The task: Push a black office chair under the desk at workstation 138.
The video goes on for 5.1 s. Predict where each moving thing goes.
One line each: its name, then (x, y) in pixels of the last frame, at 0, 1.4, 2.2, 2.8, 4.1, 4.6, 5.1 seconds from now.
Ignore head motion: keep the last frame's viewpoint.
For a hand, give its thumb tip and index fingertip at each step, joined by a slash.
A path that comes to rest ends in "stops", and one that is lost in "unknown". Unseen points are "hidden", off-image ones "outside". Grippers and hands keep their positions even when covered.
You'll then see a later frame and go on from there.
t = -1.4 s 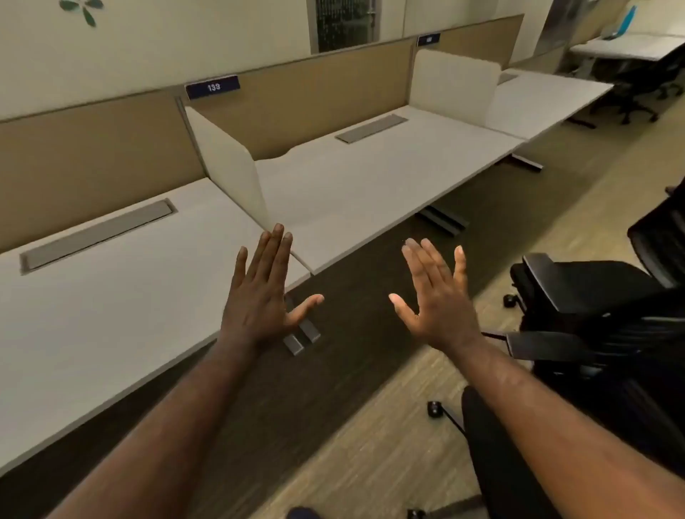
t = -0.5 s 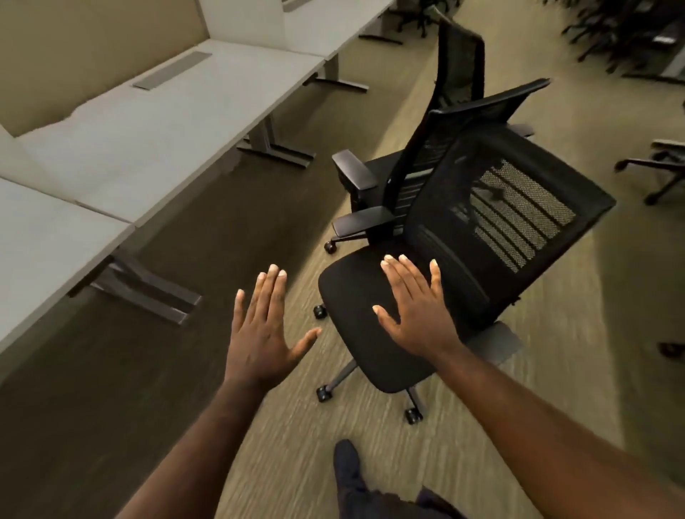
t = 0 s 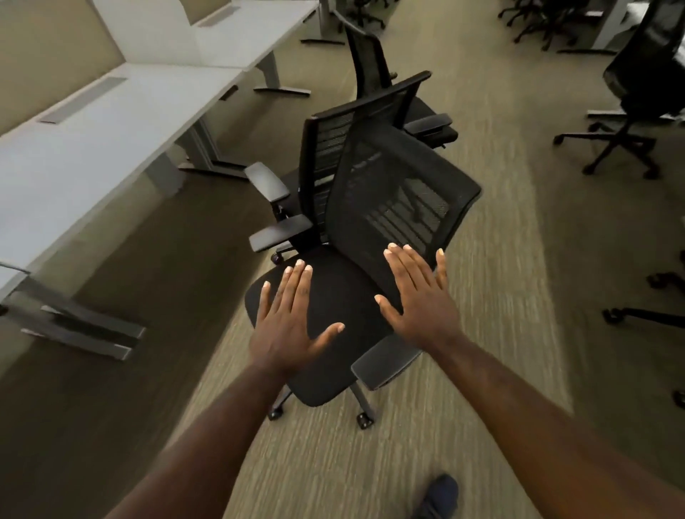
black mesh-back office chair: (353, 278) (353, 278) (355, 281) (348, 286) (299, 338) (260, 368) (216, 393)
left hand: (342, 321)/(305, 266) (449, 160)/(397, 150) (440, 166)/(400, 171) (434, 165)/(402, 174) (381, 257)/(351, 285) (305, 290)/(281, 342) (229, 327)/(203, 383)
right hand: (380, 293)/(392, 249) (453, 136)/(431, 113) (387, 142)/(366, 145) (372, 153)/(355, 159) (342, 216)/(324, 220) (280, 260)/(263, 257) (221, 265)/(200, 265)

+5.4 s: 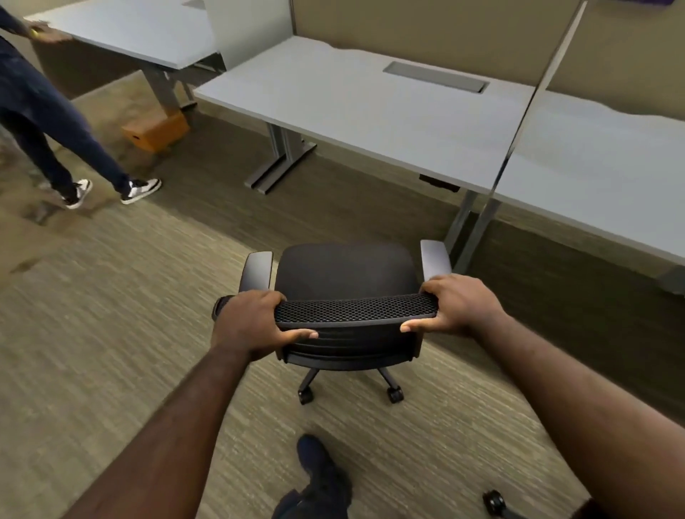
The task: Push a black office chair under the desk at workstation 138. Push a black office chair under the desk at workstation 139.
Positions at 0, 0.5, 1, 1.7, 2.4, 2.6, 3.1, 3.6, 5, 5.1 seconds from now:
black mesh-back office chair: (348, 319) (301, 231) (289, 168) (267, 114) (223, 82) (222, 77) (216, 69) (193, 62) hidden hidden
left hand: (317, 332)/(282, 309) (283, 237)/(263, 225) (267, 176)/(250, 172) (249, 123)/(237, 124) (213, 95)/(211, 94) (211, 91)/(208, 89) (203, 84)/(203, 83) (192, 79)/(198, 80) (330, 262)/(382, 258) (347, 291)/(404, 287)
right hand: (399, 327)/(426, 305) (348, 235)/(375, 226) (320, 170)/(347, 171) (292, 116)/(317, 125) (246, 94)/(276, 105) (243, 90)/(272, 102) (233, 85)/(262, 96) (219, 83)/(250, 97) (326, 330)/(371, 375) (337, 361)/(382, 414)

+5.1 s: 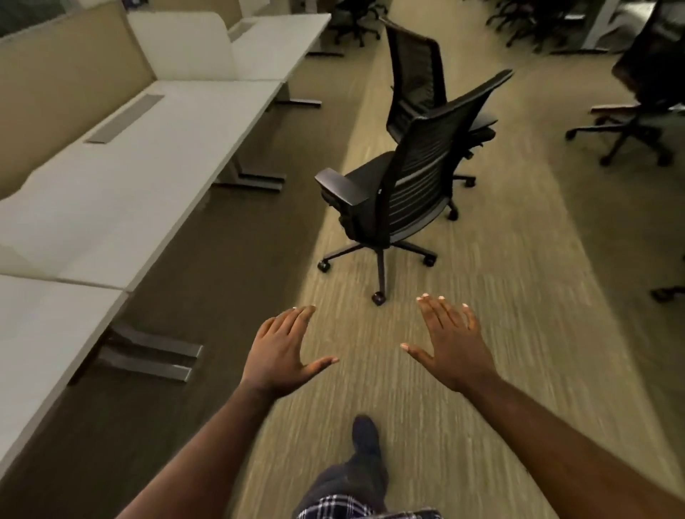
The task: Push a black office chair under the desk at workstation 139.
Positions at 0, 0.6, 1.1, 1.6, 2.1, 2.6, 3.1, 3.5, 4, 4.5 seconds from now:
black mesh-back office chair: (396, 193) (396, 193) (396, 193) (465, 119) (462, 112) (479, 103) (478, 99) (468, 105) (441, 114) (386, 127)
left hand: (344, 349)/(317, 304) (447, 205)/(434, 168) (510, 126)/(491, 93) (477, 107)/(451, 88) (477, 97)/(443, 117) (478, 98)/(448, 119) (472, 103)/(449, 124) (467, 107)/(443, 132) (436, 118)/(412, 144) (381, 130)/(359, 157)
right hand: (409, 339)/(425, 296) (493, 218)/(511, 198) (542, 141)/(551, 128) (501, 92)/(500, 74) (496, 83)/(485, 89) (492, 86)/(487, 87) (486, 82)/(476, 85) (474, 87)/(460, 89) (440, 96)/(426, 97) (388, 107)/(376, 106)

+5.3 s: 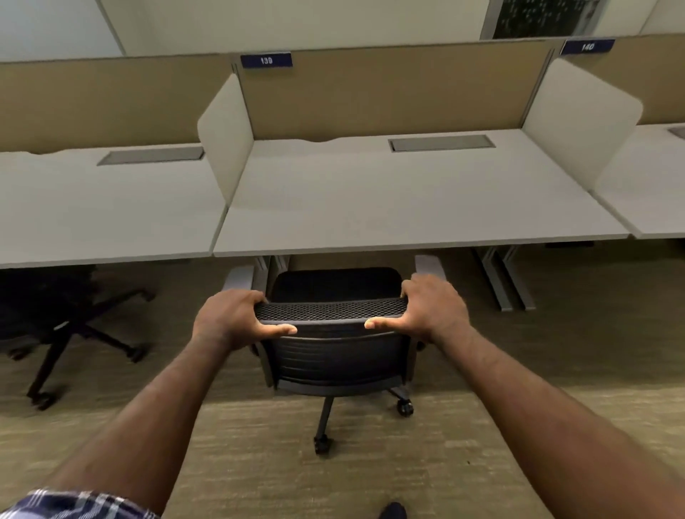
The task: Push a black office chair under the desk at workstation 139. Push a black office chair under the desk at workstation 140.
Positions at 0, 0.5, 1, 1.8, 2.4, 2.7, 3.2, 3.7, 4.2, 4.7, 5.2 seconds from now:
black mesh-back office chair: (337, 337) (332, 290) (317, 270) (380, 299) stops
left hand: (294, 328)/(265, 313) (291, 280)/(266, 272) (285, 255)/(266, 246) (434, 275)/(432, 243) outside outside outside outside outside outside outside
right hand: (365, 323)/(408, 308) (355, 274)/(392, 263) (341, 248)/(379, 241) (467, 281)/(513, 275) outside outside outside outside outside outside outside

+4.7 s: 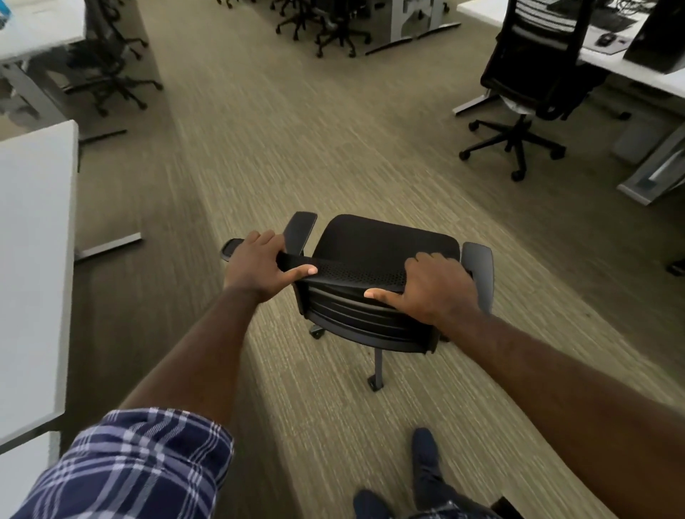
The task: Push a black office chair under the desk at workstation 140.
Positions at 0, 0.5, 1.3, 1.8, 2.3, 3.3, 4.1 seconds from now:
black mesh-back office chair: (375, 289) (341, 282) (264, 291) (225, 277) (196, 257) (140, 238) (106, 214)
left hand: (313, 267)/(282, 262) (294, 276)/(259, 278) (236, 281)/(194, 298) (199, 242)/(164, 273) (176, 216)/(148, 246) (115, 166)/(92, 204) (71, 145)/(66, 181)
right hand: (368, 289)/(414, 280) (357, 273)/(388, 252) (287, 247)/(300, 221) (240, 212)/(248, 192) (205, 182)/(204, 170) (126, 146)/(118, 145) (82, 131)/(76, 136)

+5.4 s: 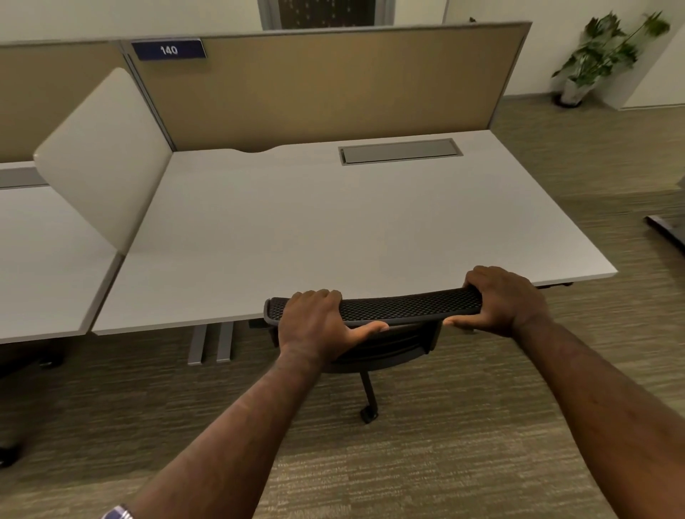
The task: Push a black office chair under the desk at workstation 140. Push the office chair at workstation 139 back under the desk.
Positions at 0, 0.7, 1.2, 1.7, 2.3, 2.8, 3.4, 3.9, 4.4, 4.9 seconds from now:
black mesh-back office chair: (21, 362) (21, 362) (21, 362) (21, 362) (21, 362) (21, 362) (21, 362) outside outside outside
black mesh-back office chair: (369, 337) (341, 341) stops
left hand: (386, 322)/(333, 317) (257, 342)/(218, 305) outside outside outside outside outside outside outside outside
right hand: (444, 319)/(471, 295) (341, 326)/(364, 272) (65, 411)/(95, 346) outside outside outside outside outside outside outside

